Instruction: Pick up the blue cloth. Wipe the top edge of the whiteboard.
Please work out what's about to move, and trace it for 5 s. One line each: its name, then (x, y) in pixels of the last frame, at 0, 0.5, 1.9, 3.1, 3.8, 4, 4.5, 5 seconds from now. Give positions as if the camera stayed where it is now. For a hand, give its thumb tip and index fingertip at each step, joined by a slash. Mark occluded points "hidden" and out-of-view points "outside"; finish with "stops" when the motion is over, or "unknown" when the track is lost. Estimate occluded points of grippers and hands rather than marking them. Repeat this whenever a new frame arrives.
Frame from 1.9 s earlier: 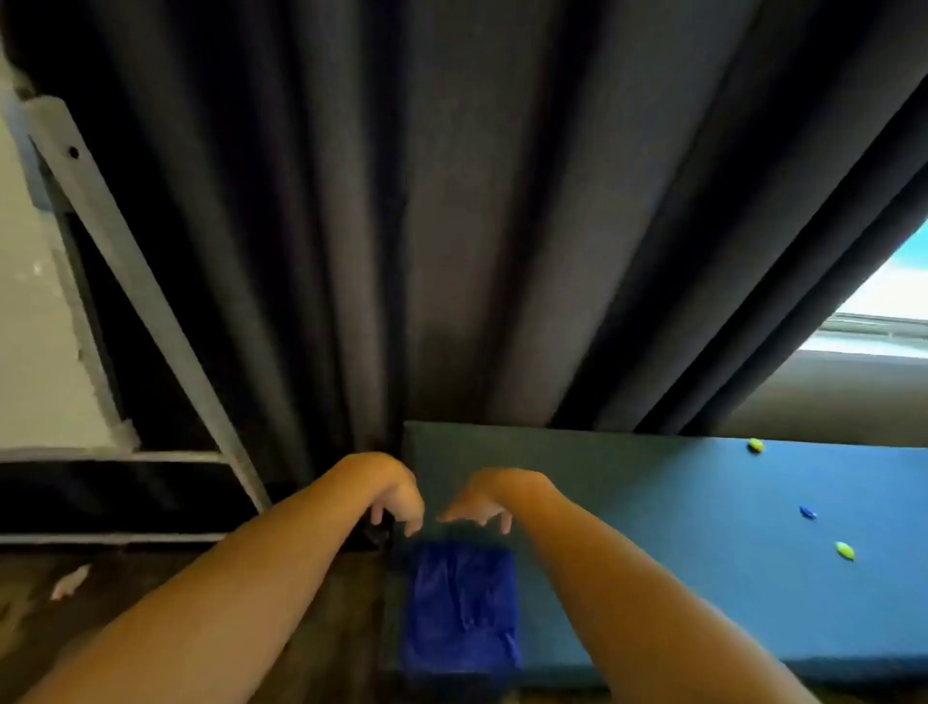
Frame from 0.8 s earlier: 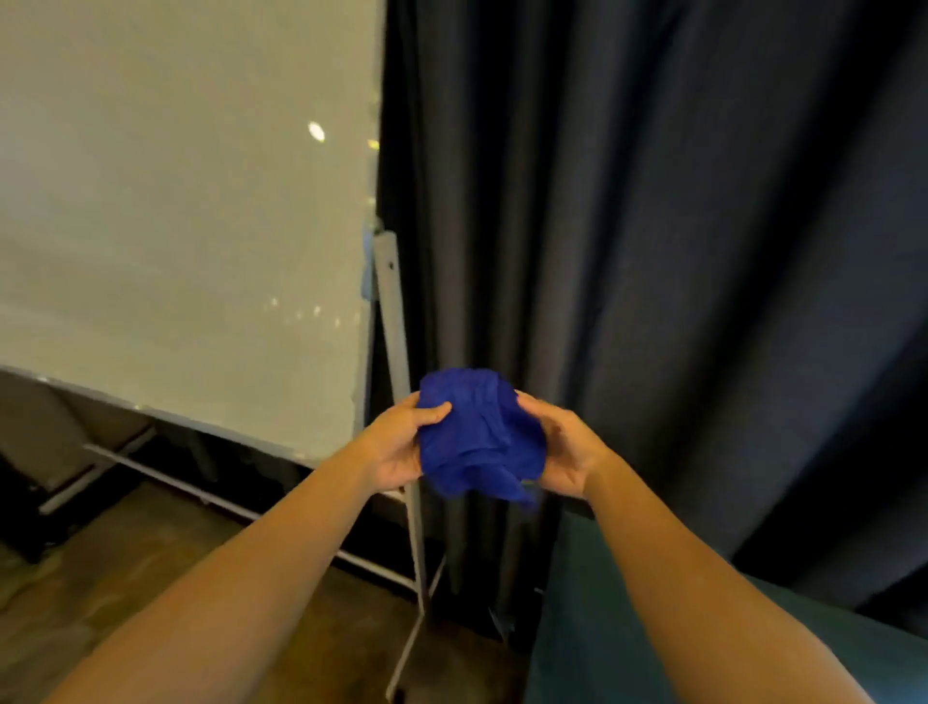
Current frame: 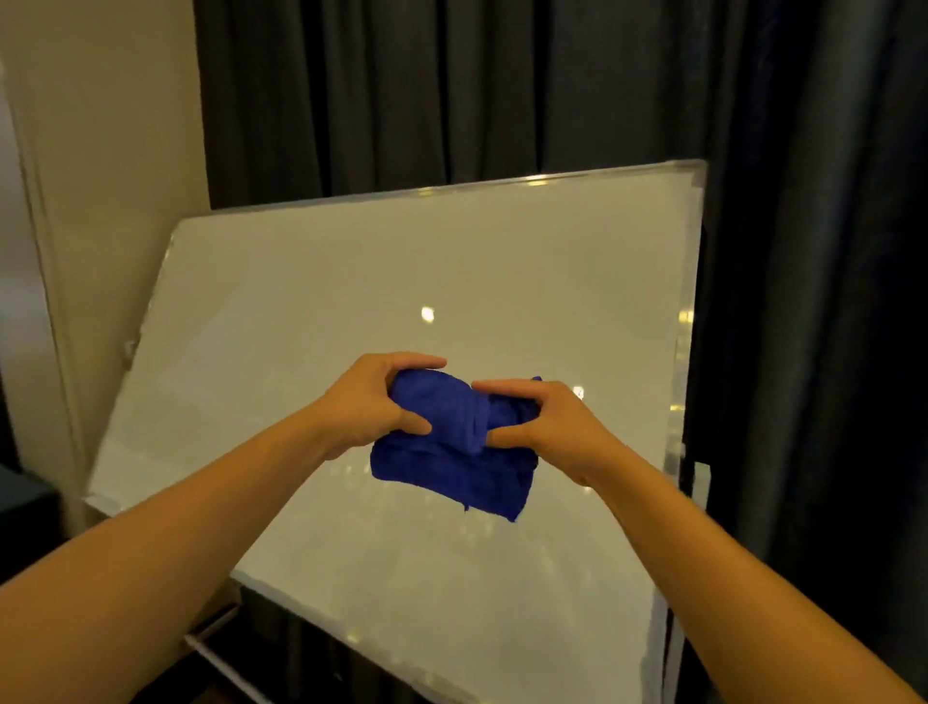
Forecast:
blue cloth: (457, 443) (401, 275) (422, 186) (439, 190) (620, 167) (570, 180) (640, 154) (668, 176)
left hand: (431, 428)/(447, 368) (399, 256)/(401, 260) (414, 215)/(402, 177) (444, 231)/(436, 193) (543, 233)/(522, 188) (570, 230)/(552, 188) (590, 226)/(568, 178) (584, 225)/(565, 179)
right hand: (481, 436)/(471, 389) (429, 252)/(421, 258) (417, 205)/(435, 173) (436, 215)/(457, 186) (609, 195)/(637, 163) (561, 215)/(585, 182) (634, 172)/(675, 132) (673, 175)/(691, 127)

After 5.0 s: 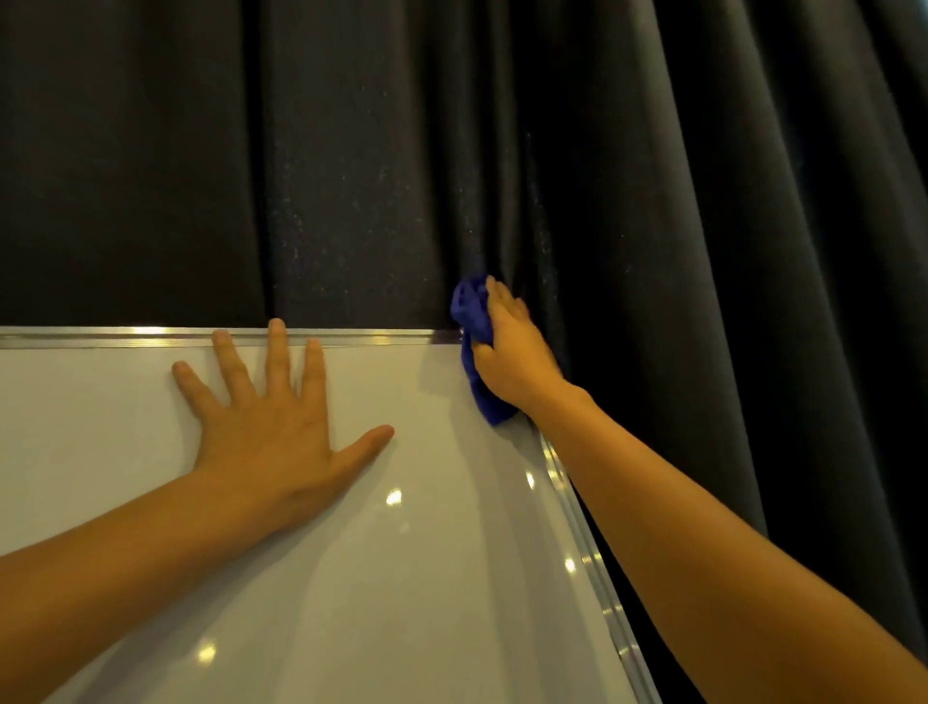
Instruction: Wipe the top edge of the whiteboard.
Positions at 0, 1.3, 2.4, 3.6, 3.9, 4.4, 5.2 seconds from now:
blue cloth: (478, 341) (531, 501) (516, 536) outside outside outside outside
left hand: (383, 424)/(309, 330) (470, 475)/(406, 374) (488, 571)/(426, 452) outside outside outside outside
right hand: (477, 340)/(486, 280) (482, 462)/(504, 404) (495, 488)/(524, 434) outside outside outside outside

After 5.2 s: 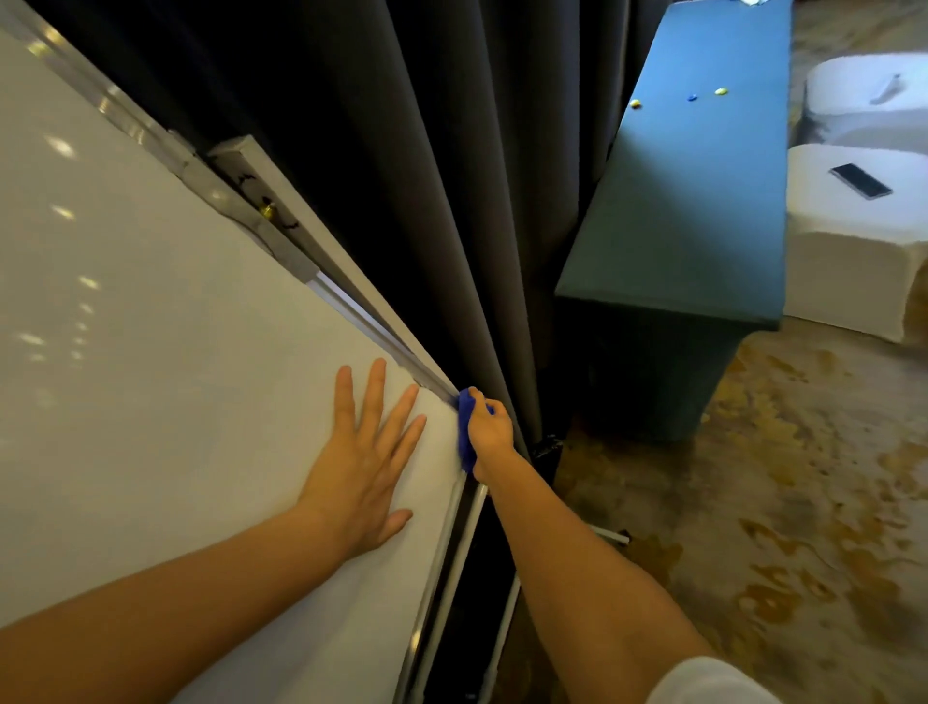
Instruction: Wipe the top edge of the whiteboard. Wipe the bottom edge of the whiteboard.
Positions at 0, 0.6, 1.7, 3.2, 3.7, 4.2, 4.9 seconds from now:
blue cloth: (467, 430) (504, 433) (610, 458) (565, 628) (558, 695) (563, 617) outside
left hand: (422, 502)/(432, 403) (470, 473)/(465, 386) (606, 553)/(612, 553) (571, 526)/(561, 512) (575, 528)/(557, 510) (573, 546)/(549, 536) (579, 590)/(549, 560)
right hand: (470, 392)/(467, 408) (490, 395)/(471, 414) (573, 427)/(569, 460) (583, 569)/(599, 624) (584, 625)/(579, 679) (569, 578)/(573, 601) (594, 651)/(600, 696)

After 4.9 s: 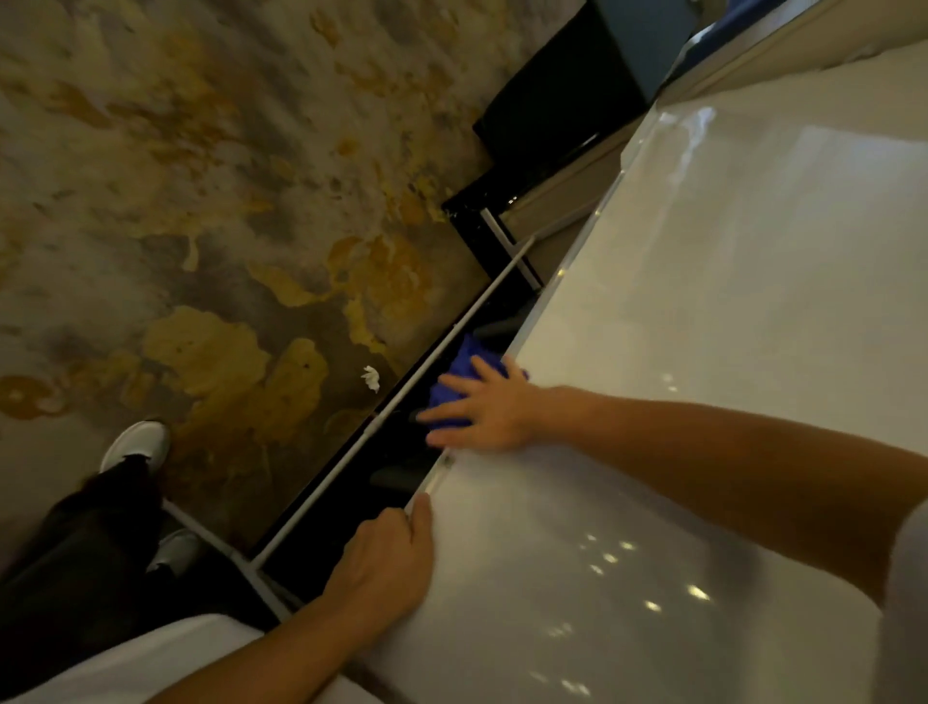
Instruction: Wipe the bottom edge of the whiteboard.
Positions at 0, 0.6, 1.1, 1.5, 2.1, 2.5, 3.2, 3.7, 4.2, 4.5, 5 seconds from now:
blue cloth: (467, 383) (418, 463) (444, 436) (411, 472) (542, 293) (586, 267) (596, 224) (590, 226) (625, 173) (638, 170) (657, 133)
left hand: (424, 491)/(412, 524) (417, 512)/(407, 536) (423, 511)/(417, 560) (429, 504)/(415, 536) (499, 384)/(482, 422) (556, 322)/(535, 357) (593, 232)/(598, 262) (583, 224)/(593, 262) (591, 204)/(601, 240) (606, 181)/(611, 218) (635, 143)/(650, 161)
right hand: (427, 441)/(415, 409) (388, 483)/(394, 466) (438, 422)/(424, 403) (420, 473)/(413, 457) (520, 311)/(537, 283) (562, 285)/(587, 262) (582, 245)/(587, 232) (598, 227)/(591, 236) (629, 180)/(618, 179) (647, 171)/(634, 172) (640, 133)/(648, 135)

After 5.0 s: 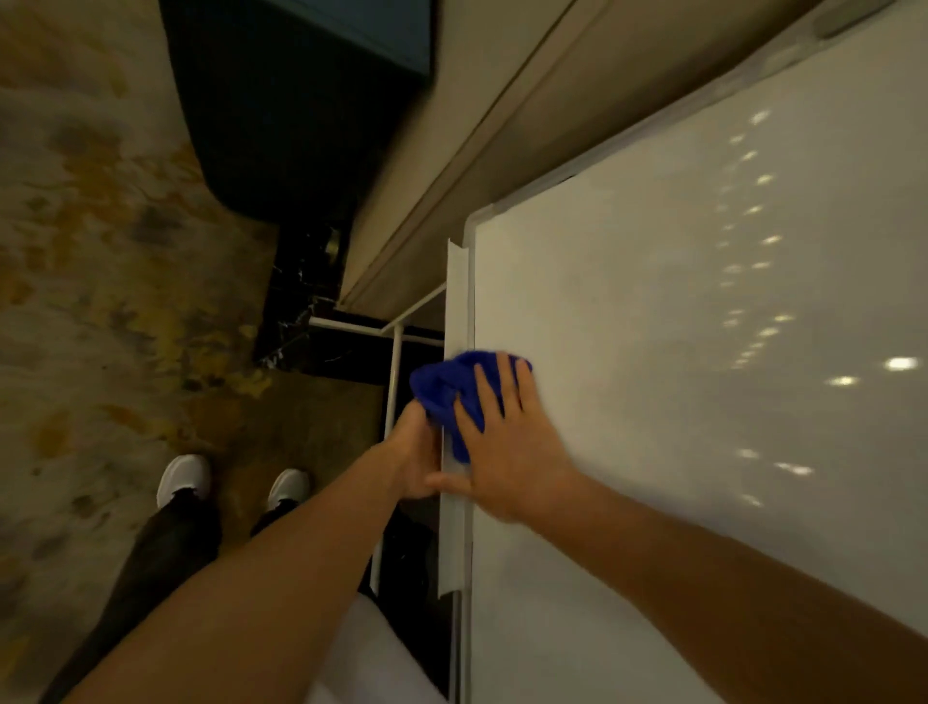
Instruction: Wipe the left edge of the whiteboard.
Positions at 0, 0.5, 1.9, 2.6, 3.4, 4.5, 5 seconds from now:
blue cloth: (464, 392) (449, 247) (479, 171) (789, 17) outside hidden hidden
left hand: (435, 380)/(484, 413) (437, 320)/(488, 361) (476, 158)/(491, 207) (620, 131)/(570, 201) outside outside outside
right hand: (425, 476)/(449, 382) (408, 305)/(441, 240) (430, 197)/(474, 155) (680, 58)/(762, 41) outside unknown

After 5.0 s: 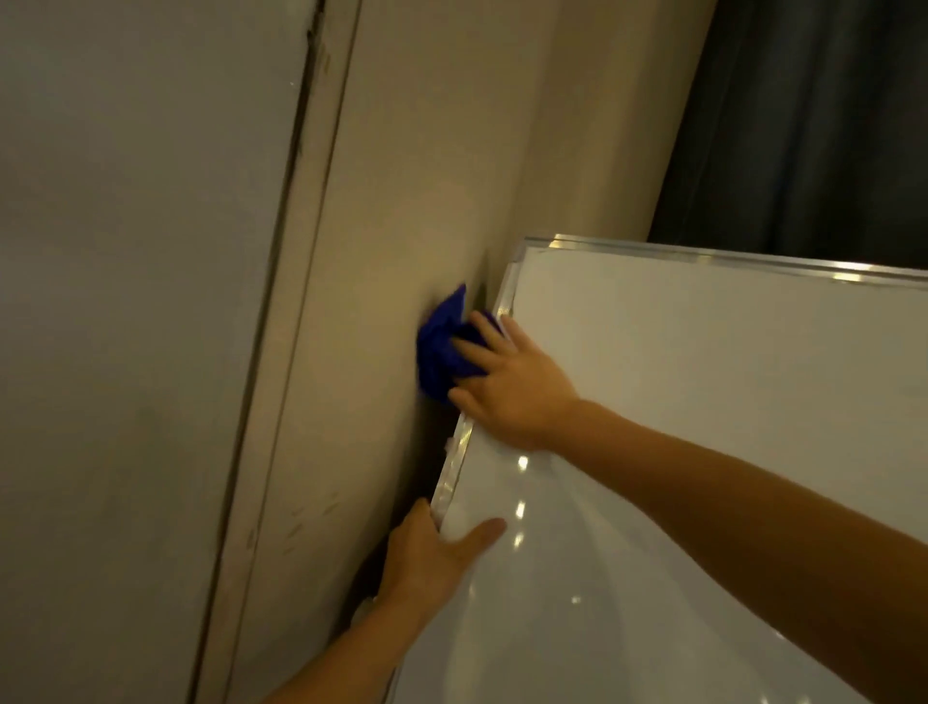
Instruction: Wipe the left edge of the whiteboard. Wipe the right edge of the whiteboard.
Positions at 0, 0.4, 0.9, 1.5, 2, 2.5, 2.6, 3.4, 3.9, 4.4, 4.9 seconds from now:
blue cloth: (452, 348) (521, 234) (570, 195) (648, 234) (748, 234) (916, 247) outside outside outside outside outside
left hand: (507, 522)/(460, 505) (529, 416)/(464, 375) (519, 269)/(508, 270) (629, 215)/(616, 234) (708, 228)/(683, 252) (842, 248)/(774, 271) (854, 261)/(778, 278) outside outside outside outside
right hand: (456, 387)/(453, 381) (494, 290)/(517, 250) (558, 205)/(563, 206) (651, 227)/(651, 225) (718, 247)/(738, 207) (908, 249)/(920, 213) outside outside outside outside outside

